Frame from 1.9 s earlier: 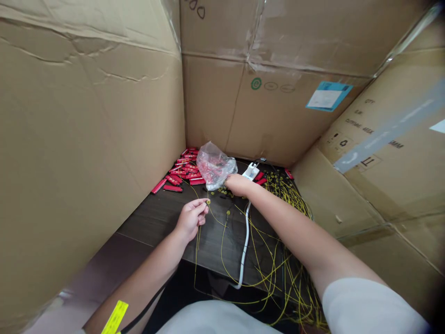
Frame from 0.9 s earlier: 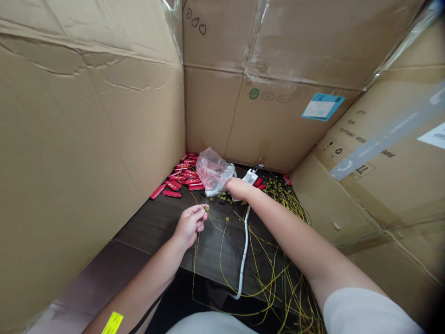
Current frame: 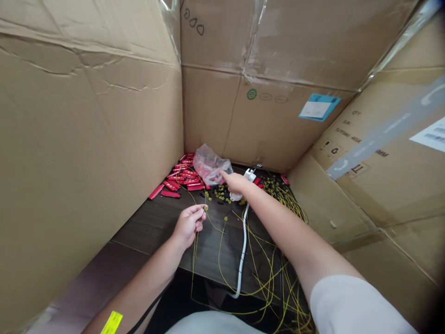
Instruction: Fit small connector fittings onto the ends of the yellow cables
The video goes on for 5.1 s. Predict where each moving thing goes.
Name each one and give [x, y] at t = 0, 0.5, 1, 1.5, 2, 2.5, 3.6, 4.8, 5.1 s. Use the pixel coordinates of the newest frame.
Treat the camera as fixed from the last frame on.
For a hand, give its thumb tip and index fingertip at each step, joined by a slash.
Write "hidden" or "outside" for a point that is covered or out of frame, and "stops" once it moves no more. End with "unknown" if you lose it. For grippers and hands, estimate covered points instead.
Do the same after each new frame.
thin yellow cable: [195, 250] [195, 249] [194, 250] [194, 252] [194, 253] [193, 254] [219, 255] [259, 212] [302, 195]
small black connector fitting: hidden hidden hidden hidden hidden [217, 188] [237, 212] [296, 176] [351, 140]
left hand: [206, 209]/[207, 206] [206, 209]/[207, 206] [207, 209]/[207, 206] [206, 210]/[207, 207] [206, 210]/[207, 207] [205, 209]/[205, 205] [235, 214]/[235, 210] [259, 226]/[257, 216] [272, 230]/[270, 223]
right hand: [230, 188]/[221, 172] [231, 189]/[226, 183] [230, 190]/[225, 184] [213, 193]/[214, 193] [213, 191]/[209, 189] [218, 191]/[218, 192] [239, 214]/[238, 212] [301, 175]/[306, 177] unknown

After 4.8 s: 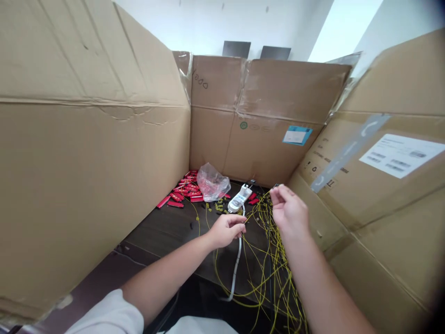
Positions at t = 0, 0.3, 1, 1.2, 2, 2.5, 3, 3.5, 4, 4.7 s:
thin yellow cable: [248, 216] [279, 200] [313, 210] [321, 227] [277, 235] [268, 242] hidden hidden hidden hidden
small black connector fitting: [275, 186] [306, 160] [439, 47] [327, 122] hidden hidden hidden hidden hidden hidden
thin yellow cable: hidden hidden hidden hidden hidden hidden hidden hidden [198, 169] [223, 157]
left hand: [248, 227]/[248, 221] [256, 228]/[257, 225] [307, 236]/[315, 241] [327, 256]/[332, 259] [289, 245]/[284, 242] [203, 201]/[204, 203] [186, 193]/[184, 193] [183, 191]/[180, 190] [188, 163]/[188, 166] [212, 167]/[213, 174]

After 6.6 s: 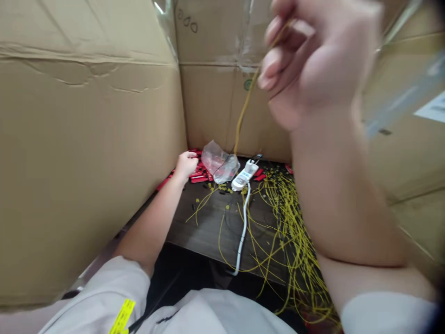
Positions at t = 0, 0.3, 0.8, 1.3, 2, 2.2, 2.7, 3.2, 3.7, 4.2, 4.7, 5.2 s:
thin yellow cable: hidden [217, 137] [235, 131] [246, 146] [246, 141] [244, 138] [260, 131] [247, 148] [229, 164] [230, 171] [233, 170] [220, 138]
left hand: [198, 159]/[198, 155] [205, 146]/[218, 151] [192, 169]/[199, 157] [171, 171]/[191, 176] [206, 180]/[206, 172] [223, 186]/[224, 172] [198, 172]/[202, 176] [173, 166]/[177, 173] [166, 176]/[169, 178] [165, 183]/[166, 188] [161, 178]/[163, 181] [196, 174]/[184, 157]

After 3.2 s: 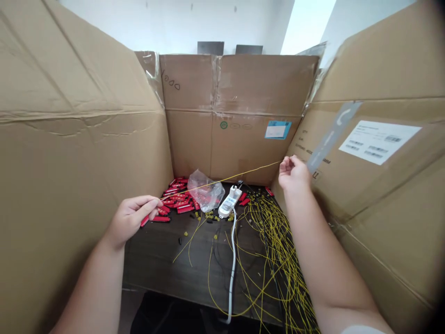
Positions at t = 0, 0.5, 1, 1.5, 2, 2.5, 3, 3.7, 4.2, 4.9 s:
clear plastic bag: [205, 191] [205, 191] [205, 191] [205, 191] [205, 191] [205, 191] [205, 191] [205, 191] [208, 188] [203, 180]
thin yellow cable: [226, 179] [213, 193] [214, 200] [217, 198] [202, 172] [201, 157] [212, 155] hidden hidden hidden
left hand: [158, 201]/[162, 207] [151, 211]/[154, 213] [149, 219]/[150, 225] [145, 214]/[147, 217] [182, 206]/[170, 189] [197, 174]/[203, 177] [191, 153]/[192, 158] [200, 170]/[199, 168] [205, 208]/[209, 203] [191, 171]/[193, 171]
right hand: [292, 157]/[294, 157] [268, 175]/[271, 174] [270, 182]/[272, 182] [271, 178]/[273, 177] [223, 147]/[223, 146] unknown

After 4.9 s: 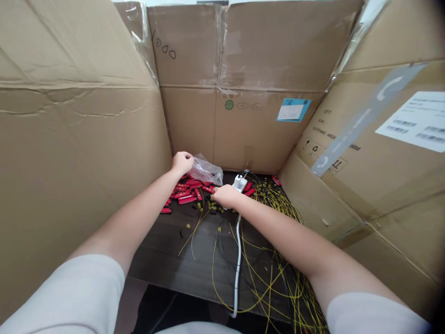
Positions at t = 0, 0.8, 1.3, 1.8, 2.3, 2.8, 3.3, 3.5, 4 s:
clear plastic bag: [205, 170] [200, 176] [200, 177] [195, 180] stops
thin yellow cable: [193, 232] [202, 179] [242, 136] [248, 149] [293, 219] [201, 204] [147, 191] [160, 186] [171, 216]
left hand: [191, 160]/[194, 160] [188, 167]/[189, 166] [193, 178]/[193, 171] [205, 152]/[224, 168] [210, 180]/[207, 196] [193, 221]/[195, 226] [119, 182]/[137, 189] [144, 189]/[156, 187] [150, 195]/[160, 193]
right hand: [220, 199]/[217, 201] [221, 171]/[220, 171] [276, 94]/[273, 94] [208, 163]/[210, 166] [206, 195]/[207, 199] [212, 191]/[217, 194] [217, 266]/[226, 262] [216, 258]/[225, 259] [213, 240]/[221, 246]

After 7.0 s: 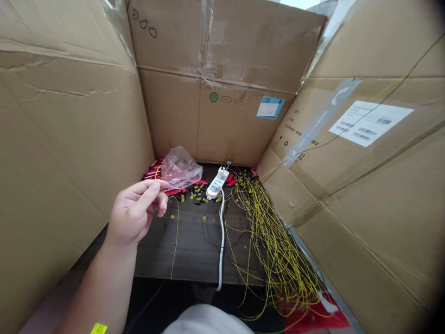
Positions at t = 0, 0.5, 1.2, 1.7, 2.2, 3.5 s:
thin yellow cable: [177, 204] [179, 208] [178, 208] [177, 210] [187, 214] [196, 227]
left hand: [160, 186]/[167, 186] [161, 188]/[168, 190] [161, 190]/[168, 193] [159, 193]/[166, 195] [200, 178]/[203, 179] [206, 194]/[210, 200]

